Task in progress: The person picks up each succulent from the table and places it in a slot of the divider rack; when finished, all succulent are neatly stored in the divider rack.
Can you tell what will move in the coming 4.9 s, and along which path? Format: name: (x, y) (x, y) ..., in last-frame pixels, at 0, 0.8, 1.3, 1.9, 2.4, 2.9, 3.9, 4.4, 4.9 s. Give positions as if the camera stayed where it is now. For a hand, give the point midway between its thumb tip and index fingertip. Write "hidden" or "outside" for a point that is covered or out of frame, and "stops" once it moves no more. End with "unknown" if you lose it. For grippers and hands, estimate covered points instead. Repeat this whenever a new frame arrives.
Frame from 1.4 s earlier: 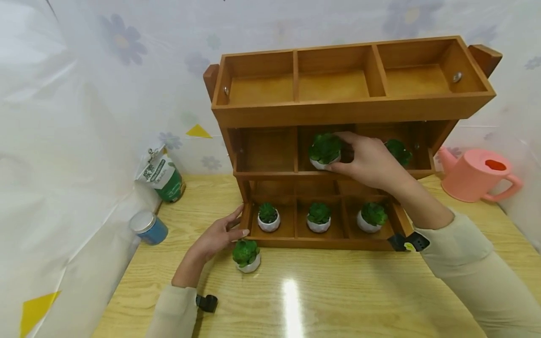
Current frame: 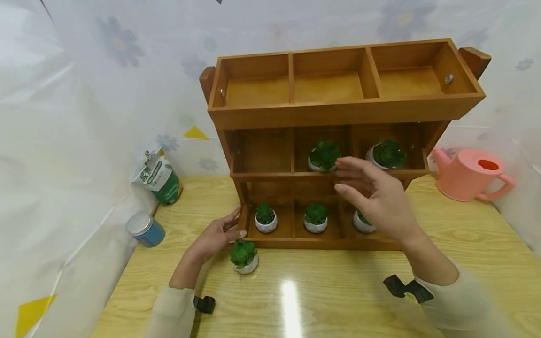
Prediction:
green succulent in white pot: (244, 257) (244, 257) (244, 257) (242, 262) (248, 262) (262, 242) (275, 181) (269, 158) (258, 148)
right hand: (339, 176) (267, 258) (254, 256) (243, 260) (248, 262) (265, 241) (277, 182) (273, 158) (261, 144)

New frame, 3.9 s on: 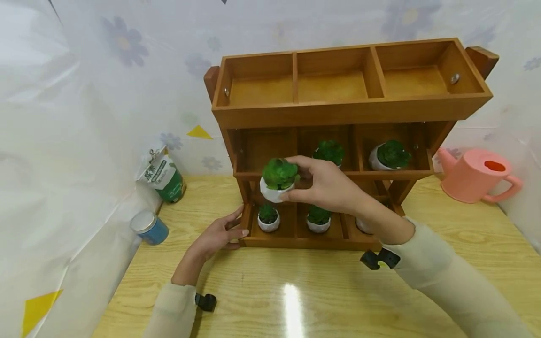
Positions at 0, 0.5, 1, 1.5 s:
green succulent in white pot: (278, 180) (273, 157) (262, 148) (258, 155)
right hand: (280, 182) (276, 157) (264, 144) (262, 155)

